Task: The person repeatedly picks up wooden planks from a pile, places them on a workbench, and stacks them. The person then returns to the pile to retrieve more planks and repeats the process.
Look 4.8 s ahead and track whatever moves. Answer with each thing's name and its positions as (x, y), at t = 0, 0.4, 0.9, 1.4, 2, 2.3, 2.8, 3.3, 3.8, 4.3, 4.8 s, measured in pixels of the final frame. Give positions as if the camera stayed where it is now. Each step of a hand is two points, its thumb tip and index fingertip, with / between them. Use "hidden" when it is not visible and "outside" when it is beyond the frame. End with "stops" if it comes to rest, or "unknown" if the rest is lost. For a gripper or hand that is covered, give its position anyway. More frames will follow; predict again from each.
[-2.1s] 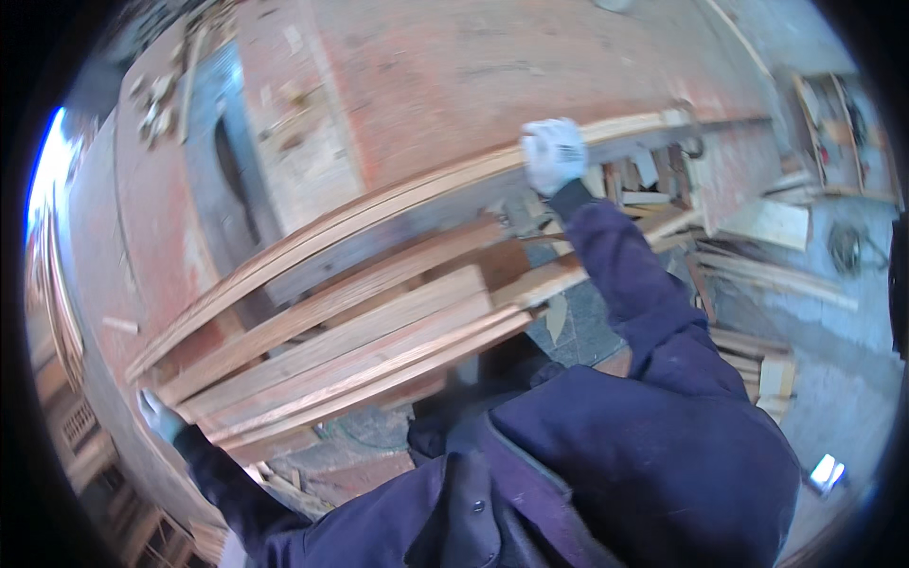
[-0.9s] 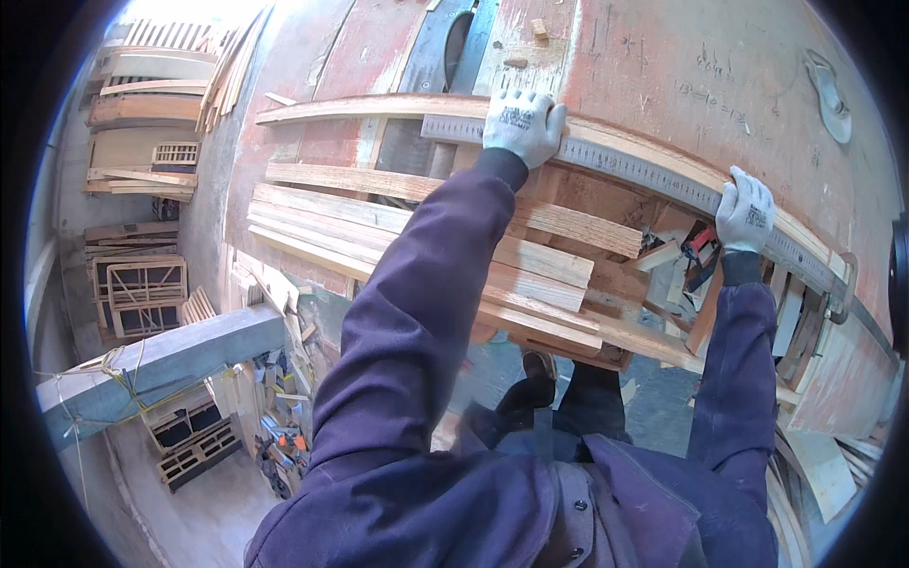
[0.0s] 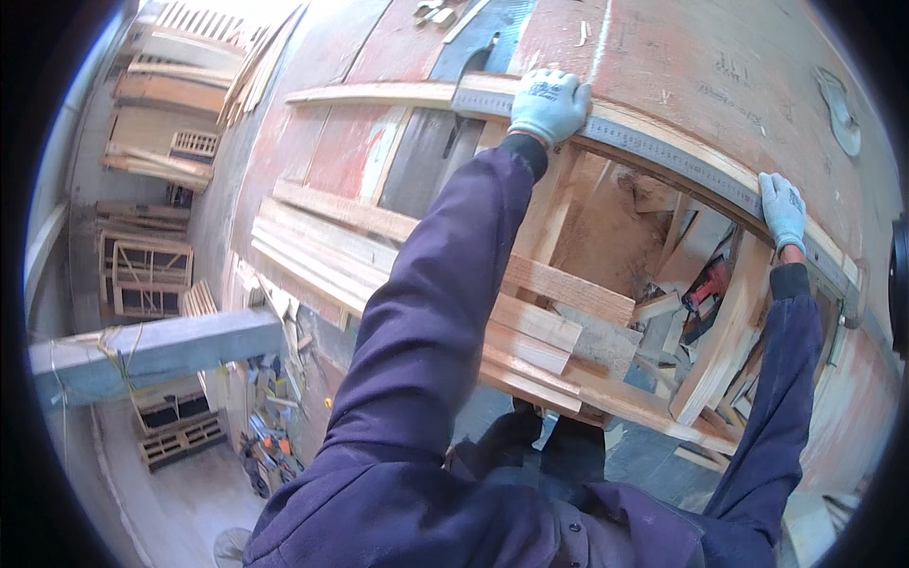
long wooden strips: (596, 114) (622, 227) (594, 217) (603, 213) (579, 197) (545, 216) (471, 221) (416, 244) (478, 207) (344, 214) (380, 234)
bundle of wooden planks: (369, 277) (369, 277) (412, 305) (413, 292) (415, 297) (411, 298) (399, 316) (394, 321) (385, 319) stops
metal ruler saw fence: (682, 165) (650, 266) (623, 270) stops
left hand: (585, 92)/(575, 97) (557, 193)/(550, 194) (370, 301)/(355, 303) (394, 283)/(372, 295) (377, 305)/(387, 288) (368, 304)/(382, 281) (368, 325)/(384, 301) (375, 334)/(388, 316) (364, 338)/(382, 314) (372, 332)/(387, 313) (372, 331)/(393, 311)
right hand: (769, 187)/(768, 178) (739, 280)/(748, 274) (730, 314)/(741, 284) (732, 313)/(741, 271) (739, 335)/(740, 307) (705, 363)/(708, 327) (615, 370)/(620, 335) (485, 309)/(506, 291) (625, 303)/(634, 283) (381, 237)/(403, 216) (393, 252)/(411, 244)

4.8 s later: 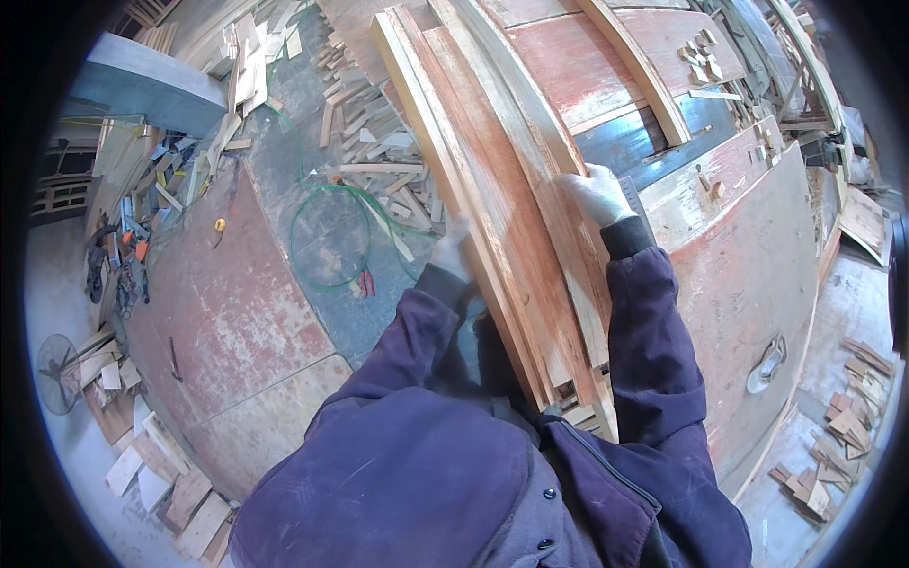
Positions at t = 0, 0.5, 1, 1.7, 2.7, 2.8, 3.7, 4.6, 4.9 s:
long wooden strips: (551, 149) (543, 163) (532, 177) (535, 182) (463, 164) (467, 171) (614, 545) (461, 503) (470, 498)
bundle of wooden planks: (490, 213) (494, 216) (492, 218) (484, 215) (458, 227) (459, 239) (615, 525) (471, 497) (480, 492)
left hand: (462, 215)/(476, 207) (462, 213)/(480, 207) (473, 212)/(488, 207) (464, 215)/(484, 210) (448, 237)/(476, 233) (444, 246)/(473, 242) (601, 515)/(618, 508) (473, 490)/(469, 477) (484, 492)/(478, 481)
right hand: (560, 178)/(562, 179) (540, 185)/(545, 189) (551, 195)/(558, 197) (567, 175)/(583, 163) (470, 293)/(505, 240) (465, 306)/(504, 252) (594, 516)/(604, 505) (474, 513)/(477, 501) (483, 503)/(483, 490)

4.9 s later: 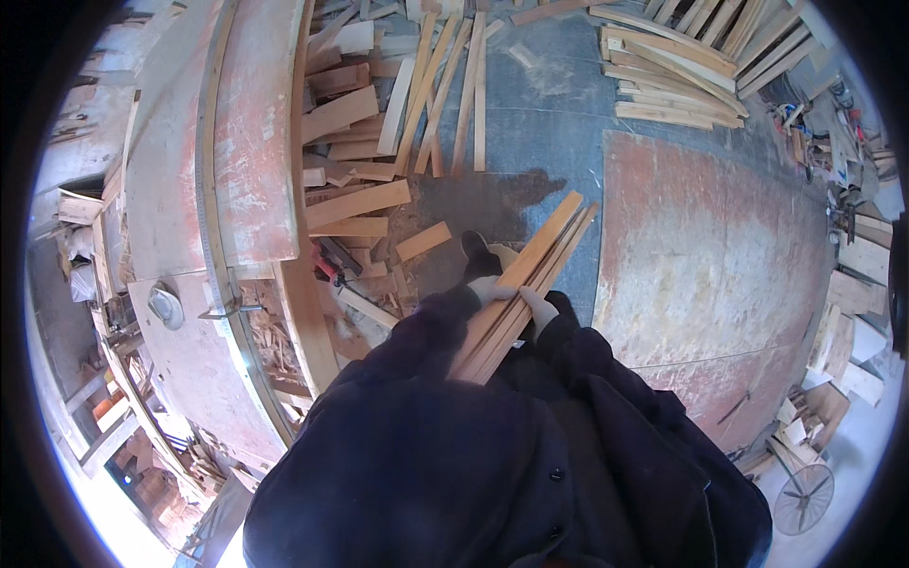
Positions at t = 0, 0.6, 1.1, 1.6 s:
long wooden strips: (540, 287) (534, 269) (559, 246) (570, 236)
bundle of wooden planks: (520, 290) (516, 275) (541, 252) (554, 242)
left hand: (515, 291)/(518, 290) (515, 275)/(516, 273) (539, 249)/(530, 248) (556, 235)/(548, 236)
right hand: (523, 288)/(513, 295) (520, 269)/(510, 281) (549, 240)/(538, 246) (561, 229)/(551, 231)

